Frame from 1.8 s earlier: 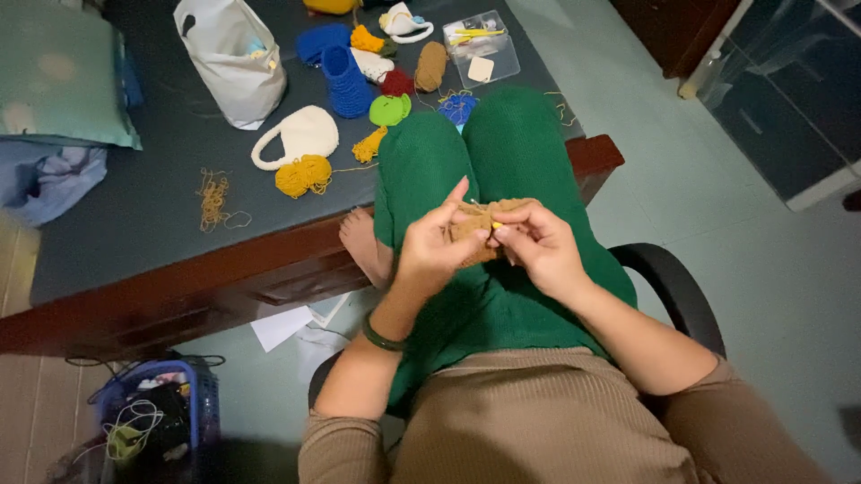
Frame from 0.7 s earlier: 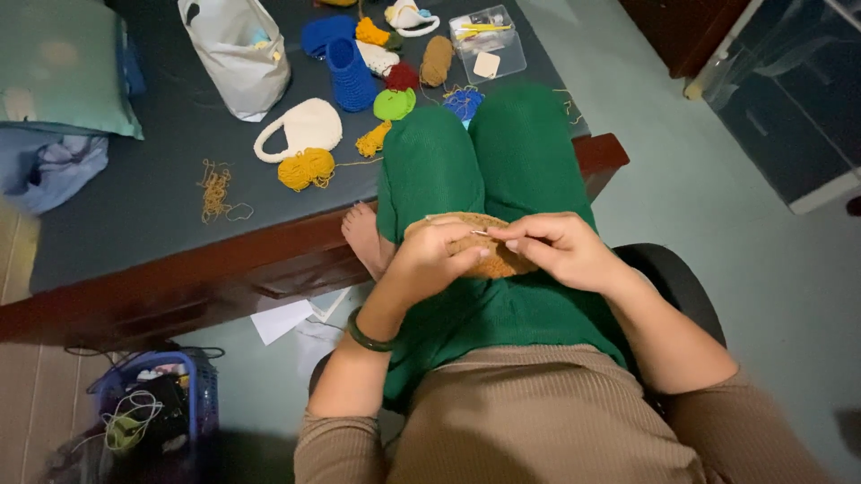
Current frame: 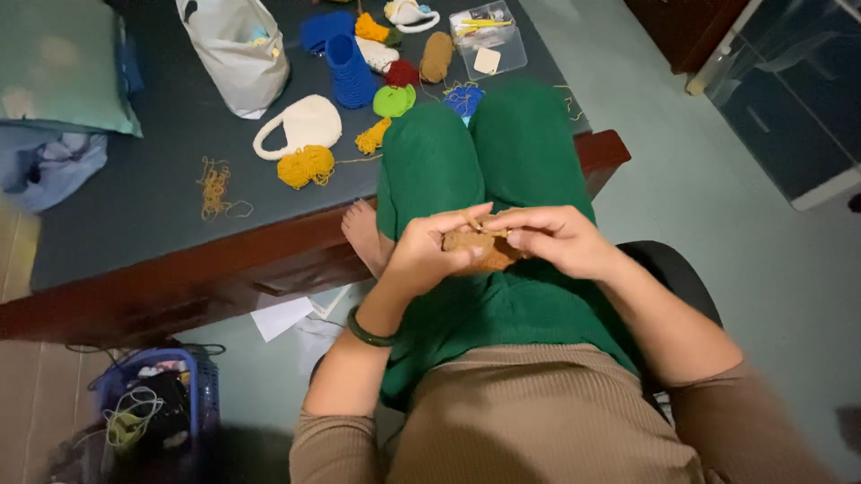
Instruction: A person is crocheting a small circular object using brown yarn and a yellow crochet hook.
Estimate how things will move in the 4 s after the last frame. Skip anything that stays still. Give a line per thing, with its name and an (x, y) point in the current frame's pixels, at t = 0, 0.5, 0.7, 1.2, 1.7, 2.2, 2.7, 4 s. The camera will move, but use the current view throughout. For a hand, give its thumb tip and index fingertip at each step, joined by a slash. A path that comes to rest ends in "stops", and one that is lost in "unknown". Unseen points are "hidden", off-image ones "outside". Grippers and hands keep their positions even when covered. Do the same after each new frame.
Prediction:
round brown crochet piece: (486, 250) (496, 265) (498, 262) (482, 236) (501, 264) (498, 274) (490, 266) (495, 265)
yellow crochet hook: (504, 233) (521, 232) (528, 231) (525, 235) (520, 239) (498, 240) (504, 237) (520, 238)
left hand: (483, 255)/(481, 236) (473, 263)/(493, 240) (485, 256)/(490, 239) (480, 238)/(469, 195) (495, 254)/(493, 247) (485, 260)/(480, 249) (489, 236)/(478, 195) (478, 239)/(482, 227)
right hand: (511, 239)/(488, 227) (537, 240)/(501, 248) (535, 244)/(504, 243) (496, 233)/(485, 221) (524, 241)/(496, 227) (509, 245)/(485, 235) (505, 237)/(490, 212) (526, 236)/(501, 221)

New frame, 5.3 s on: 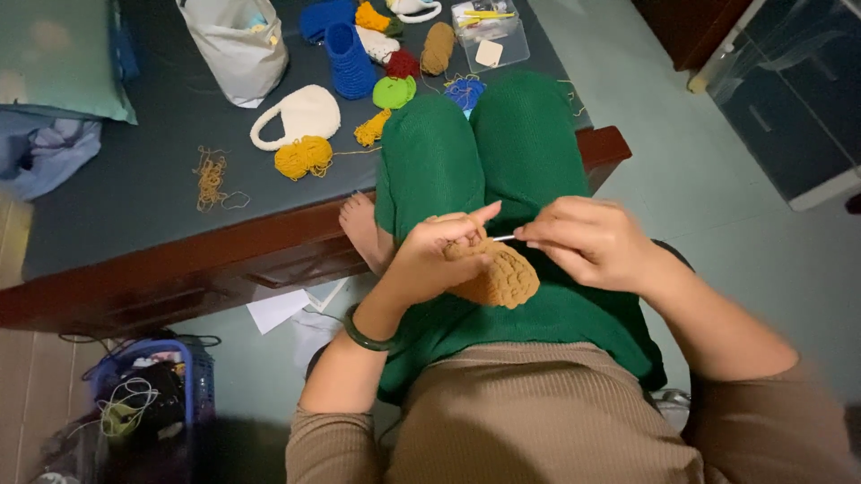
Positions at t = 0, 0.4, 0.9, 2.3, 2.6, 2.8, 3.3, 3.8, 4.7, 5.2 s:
round brown crochet piece: (496, 273) (501, 278) (502, 273) (495, 274) (502, 273) (499, 274) (497, 274) (499, 274) (493, 255) (514, 269)
yellow crochet hook: (517, 237) (537, 246) (508, 234) (518, 239) (513, 233) (509, 228) (509, 240) (535, 237) (528, 223) (521, 228)
left hand: (493, 260)/(491, 246) (490, 259)/(481, 266) (479, 232)/(488, 193) (486, 248)/(484, 241) (485, 236)/(493, 217) (487, 232)/(493, 192) (477, 258)/(489, 225) (481, 256)/(499, 210) (473, 241)/(479, 211) (499, 250)/(483, 261)
right hand: (532, 233)/(520, 236) (545, 246)/(524, 246) (514, 233)/(494, 224) (526, 241)/(505, 229) (519, 239)/(494, 227) (515, 228)/(496, 205) (539, 233)/(507, 237) (546, 248)/(523, 243) (534, 231)/(507, 223) (529, 228)/(497, 215)

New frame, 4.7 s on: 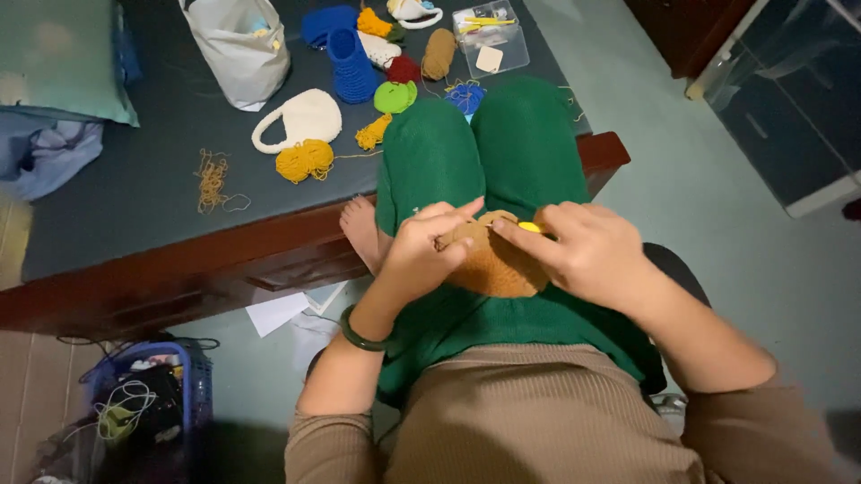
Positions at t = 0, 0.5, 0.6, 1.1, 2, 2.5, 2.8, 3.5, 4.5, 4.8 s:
round brown crochet piece: (494, 259) (515, 273) (515, 274) (516, 278) (511, 283) (496, 246) (491, 250) (516, 272) (517, 275) (503, 261)
yellow crochet hook: (529, 227) (522, 233) (515, 233) (512, 235) (543, 235) (542, 236) (541, 236) (539, 237) (518, 232) (519, 226)
left hand: (474, 245)/(480, 216) (500, 254)/(484, 266) (497, 256)/(480, 267) (496, 238)/(493, 201) (494, 258)/(512, 227) (492, 229)/(476, 185) (490, 238)/(476, 211) (508, 253)/(498, 250) (496, 237)/(493, 199) (493, 239)/(481, 221)
right hand: (535, 236)/(508, 228) (530, 232)/(498, 219) (527, 233)/(494, 222) (521, 232)/(501, 234) (550, 242)/(518, 251) (511, 234)/(501, 228) (506, 229)/(498, 221) (540, 247)/(508, 226) (524, 231)/(498, 220) (519, 232)/(507, 218)

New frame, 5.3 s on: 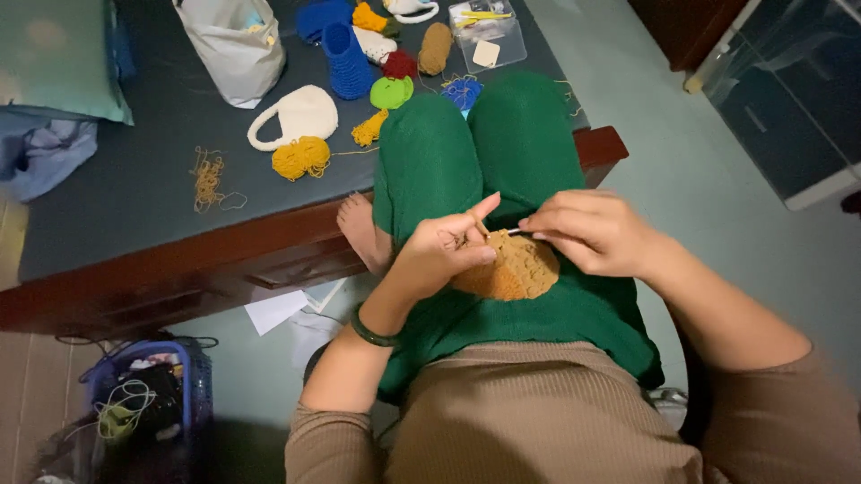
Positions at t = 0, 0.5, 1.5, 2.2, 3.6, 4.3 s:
round brown crochet piece: (506, 268) (508, 275) (499, 260) (509, 278) (496, 240) (503, 263)
yellow crochet hook: (525, 229) (545, 240) (509, 225) (547, 235) (528, 222) (542, 242)
left hand: (499, 255)/(482, 257) (490, 263)/(476, 273) (490, 229)/(483, 227) (502, 262)/(494, 268) (484, 252)/(482, 213) (476, 257)/(502, 223)
right hand: (535, 228)/(524, 228) (550, 238)/(538, 241) (512, 230)/(497, 213) (557, 234)/(527, 244) (537, 229)/(516, 214) (561, 249)/(528, 249)

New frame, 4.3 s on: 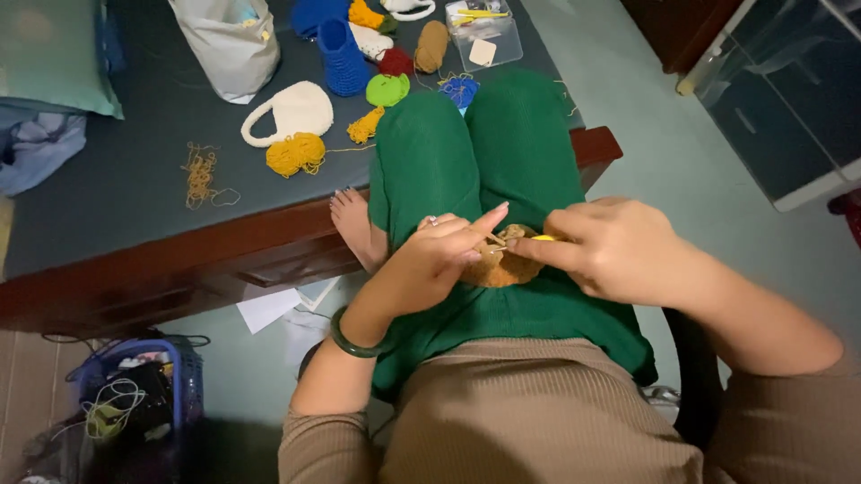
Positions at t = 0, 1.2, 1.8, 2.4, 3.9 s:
yellow crochet hook: (541, 239) (516, 230) (505, 225) (516, 227) (501, 233)
left hand: (474, 254)/(501, 220) (496, 247)/(495, 234) (495, 237)/(491, 201) (485, 247)/(486, 213) (480, 243)/(491, 220)
right hand: (559, 246)/(526, 246) (541, 232)/(510, 229) (524, 230)/(502, 224) (518, 227)/(495, 220) (548, 231)/(506, 229)

